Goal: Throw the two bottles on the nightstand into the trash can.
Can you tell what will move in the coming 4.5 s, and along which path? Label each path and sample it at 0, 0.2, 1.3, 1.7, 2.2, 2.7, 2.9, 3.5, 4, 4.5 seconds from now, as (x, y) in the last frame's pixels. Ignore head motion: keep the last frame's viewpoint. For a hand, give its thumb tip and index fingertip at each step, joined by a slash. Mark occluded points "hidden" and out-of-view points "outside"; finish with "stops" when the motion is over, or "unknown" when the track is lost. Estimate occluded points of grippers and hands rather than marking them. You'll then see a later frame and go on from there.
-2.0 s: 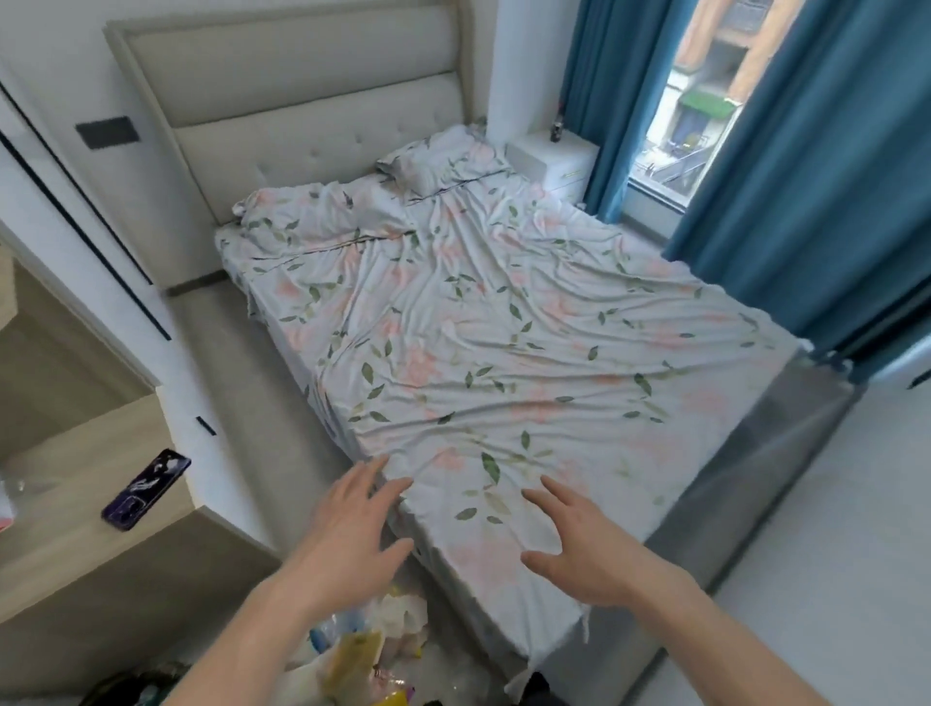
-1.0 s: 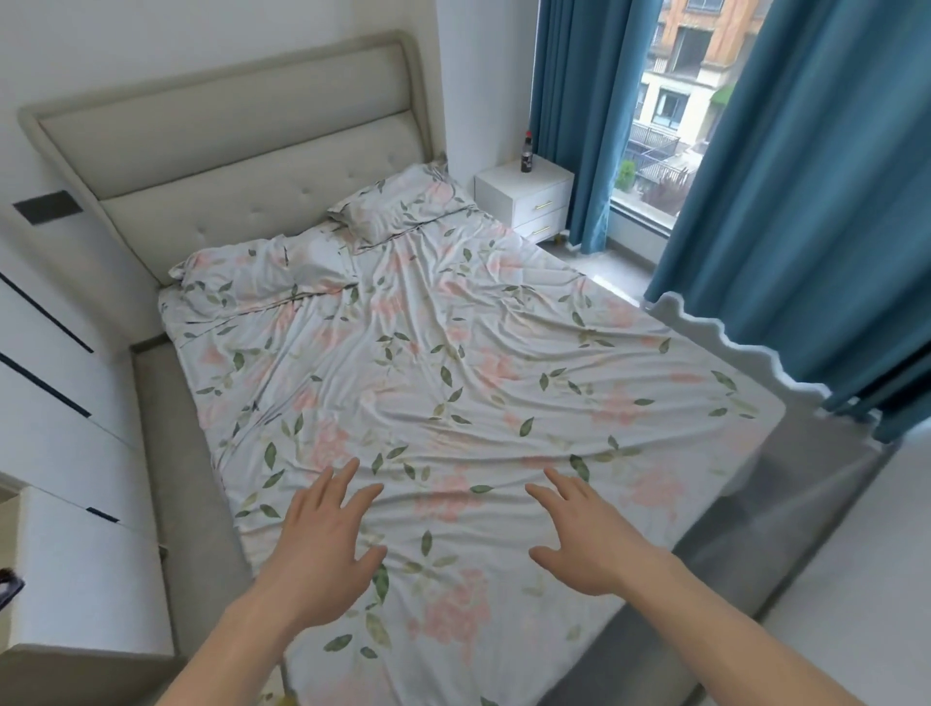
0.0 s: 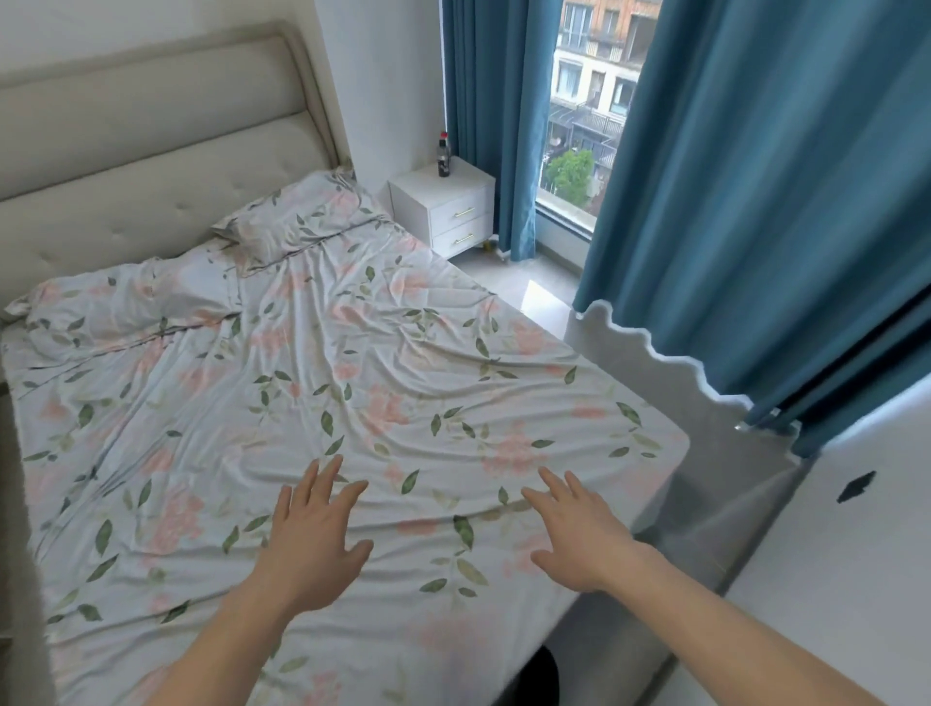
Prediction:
left hand: (373, 527)/(363, 470) (441, 483)/(425, 431) (658, 289)/(634, 257) (696, 255)/(676, 227) (734, 206)/(712, 185) (706, 168)/(681, 150) (665, 162)/(640, 146) (562, 103)/(545, 89) (513, 79)/(500, 70) (480, 80)/(467, 75)
right hand: (532, 544)/(526, 478) (580, 493)/(571, 435) (739, 292)/(720, 260) (775, 260)/(757, 231) (801, 202)/(780, 181) (750, 165)/(725, 149) (709, 155)/(685, 139) (602, 101)/(587, 88) (544, 82)/(532, 73) (506, 77)/(494, 72)

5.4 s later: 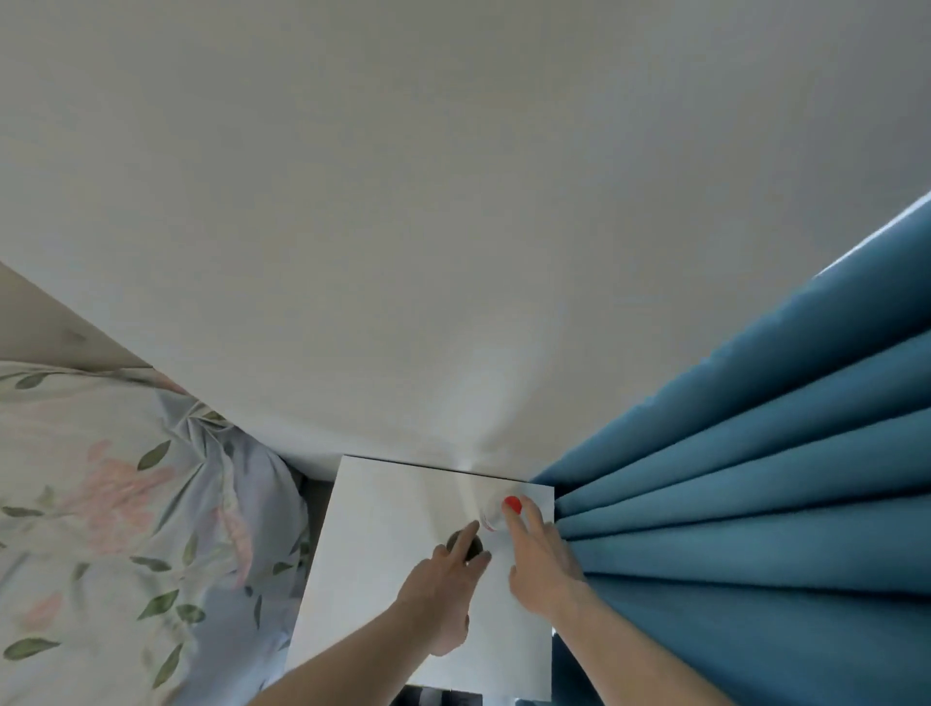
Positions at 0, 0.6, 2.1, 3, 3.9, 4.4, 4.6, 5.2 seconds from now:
dark bottle with black cap: (464, 547) (429, 590) hidden hidden hidden hidden hidden hidden
clear bottle with red cap: (500, 515) (498, 554) hidden hidden hidden hidden hidden hidden
left hand: (455, 608)/(483, 550) (405, 614)/(428, 600) unknown
right hand: (525, 563)/(508, 501) (515, 560)/(501, 546) unknown

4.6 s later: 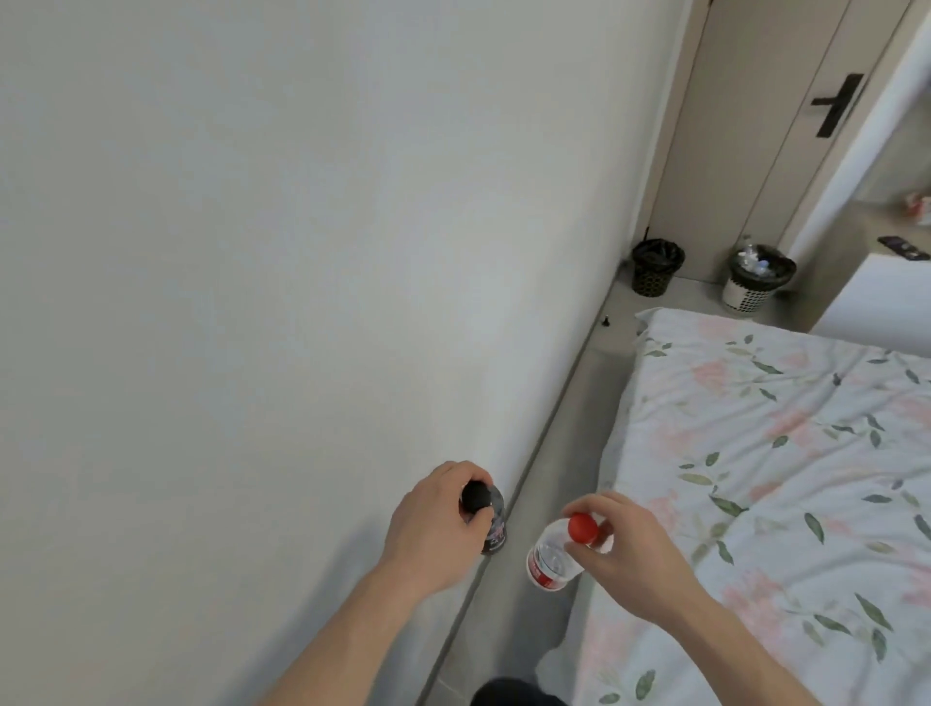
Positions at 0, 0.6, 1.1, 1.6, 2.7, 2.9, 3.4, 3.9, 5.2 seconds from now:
dark bottle with black cap: (487, 517) (566, 403) (631, 307) (684, 265) (713, 221) (722, 206) (731, 190) (740, 187) (776, 238)
clear bottle with red cap: (560, 553) (627, 438) (694, 342) (724, 298) (746, 237) (745, 220) (766, 213) (771, 203) (789, 250)
left hand: (479, 509)/(490, 490) (574, 364)/(584, 350) (647, 260)/(656, 250) (701, 214)/(708, 208) (729, 175)/(736, 169) (738, 159)/(743, 154) (750, 145)/(753, 141) (758, 143)/(763, 142) (784, 211)/(790, 210)
right hand: (568, 548)/(563, 524) (638, 405)/(640, 386) (707, 298)/(709, 282) (735, 253)/(740, 237) (754, 191)/(760, 183) (759, 173)/(764, 167) (777, 166)/(782, 160) (780, 160)/(786, 156) (803, 218)/(804, 220)

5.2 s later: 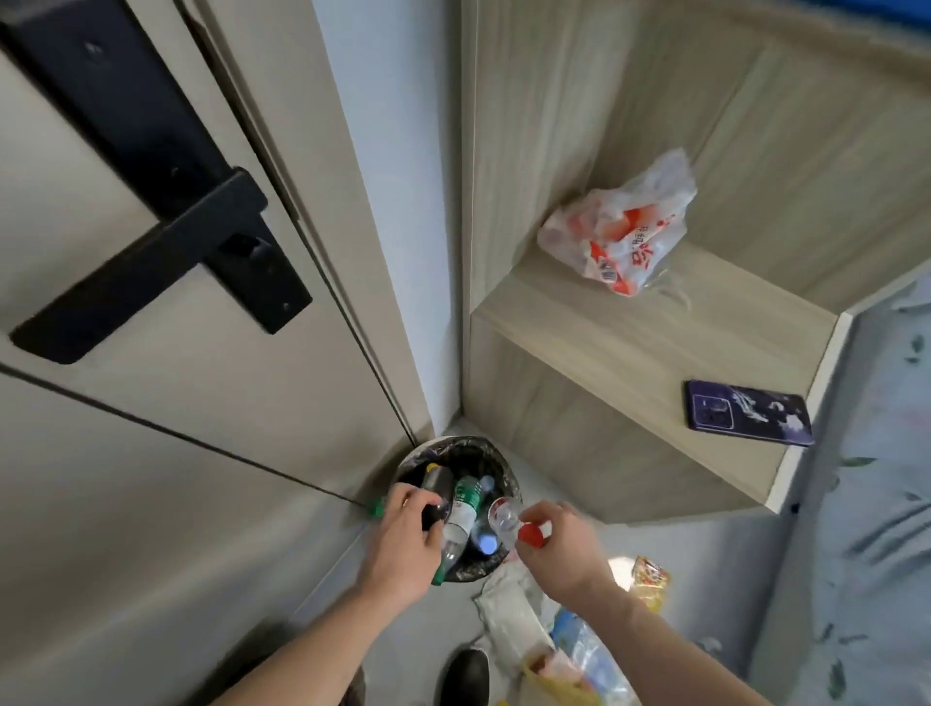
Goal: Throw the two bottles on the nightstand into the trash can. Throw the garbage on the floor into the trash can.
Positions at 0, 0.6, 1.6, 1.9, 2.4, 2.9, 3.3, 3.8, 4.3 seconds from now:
translucent pale yellow pouch: (556, 689) (556, 689) (556, 689) (556, 689) (556, 689) outside outside outside outside
left hand: (439, 527)/(440, 507) (429, 546)/(445, 509) outside/(522, 700) outside outside outside outside outside outside
right hand: (527, 538)/(519, 522) (501, 576)/(491, 547) (690, 696)/(663, 658) (677, 697)/(651, 663) (557, 702)/(552, 644) (571, 698)/(568, 698) outside outside outside

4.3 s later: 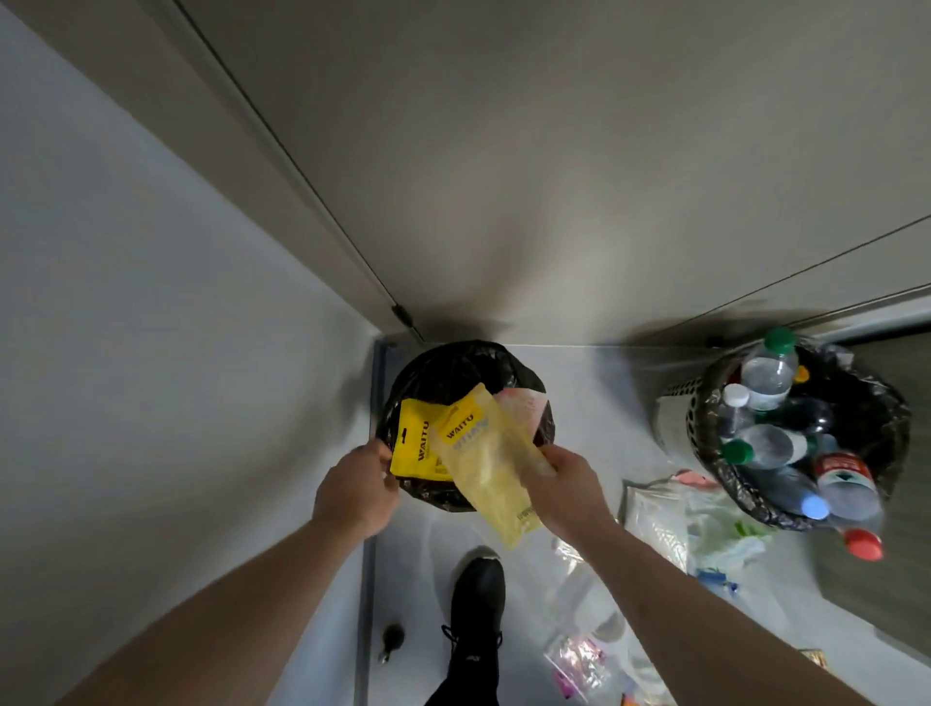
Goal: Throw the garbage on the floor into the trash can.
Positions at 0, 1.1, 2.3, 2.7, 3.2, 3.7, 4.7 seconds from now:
bright yellow packet: (423, 440) hidden (467, 458) stops
white plastic two-cup tray: (599, 619) (599, 619) (599, 619) (599, 619) (627, 633) outside outside
torn white and yellow snack bag: hidden hidden (758, 652) (758, 652) (709, 632) (824, 681) outside
black bin liner: (465, 381) (440, 437) stops
left hand: (389, 473)/(390, 458) (477, 454)/(467, 441) outside/(666, 701) (646, 669)/(608, 608) (629, 623)/(597, 592) (643, 682)/(635, 647) outside/(539, 675)
right hand: (528, 465)/(526, 480) (596, 512)/(588, 477) outside (759, 681)/(772, 631) (708, 633)/(704, 620) (847, 695)/(839, 677) outside

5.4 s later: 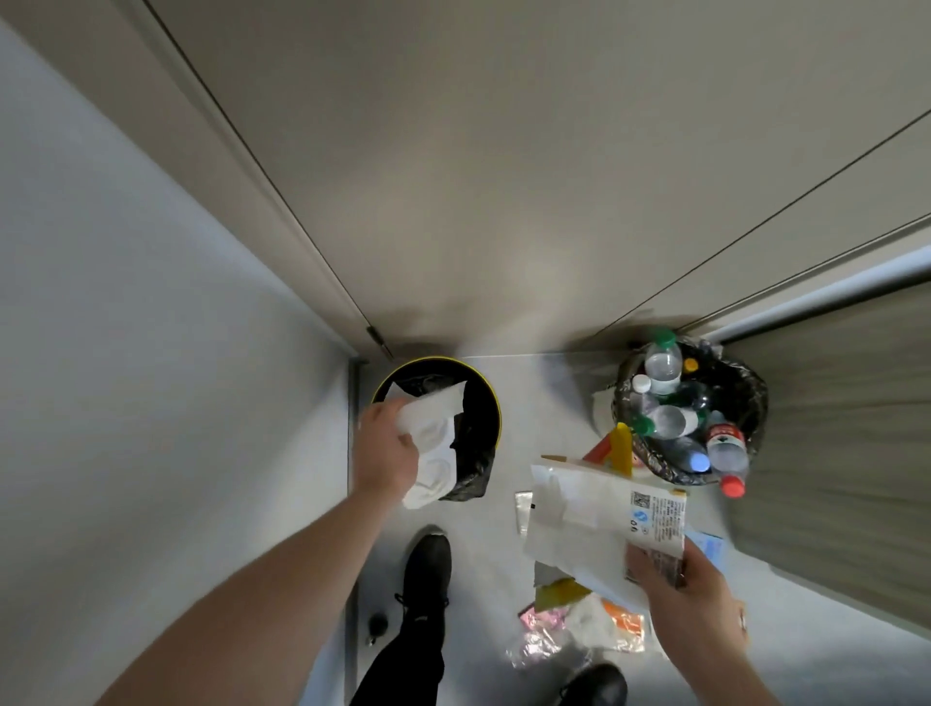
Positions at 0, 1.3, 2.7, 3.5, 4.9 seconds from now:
white plastic two-cup tray: (429, 441) (406, 413) (406, 413) (406, 413) hidden
torn white and yellow snack bag: (604, 524) (494, 396) (458, 388) (447, 420) (447, 413)
black bin liner: (463, 444) (414, 442) (393, 443) (389, 449) (396, 454)
left hand: (400, 432)/(410, 404) (419, 471)/(420, 450) (395, 463)/(394, 466) (384, 481)/(374, 440) (365, 484)/(355, 452)
right hand: (637, 553)/(641, 531) (529, 419)/(530, 397) (481, 402)/(486, 382) (479, 444)/(479, 434) (461, 458)/(456, 455)

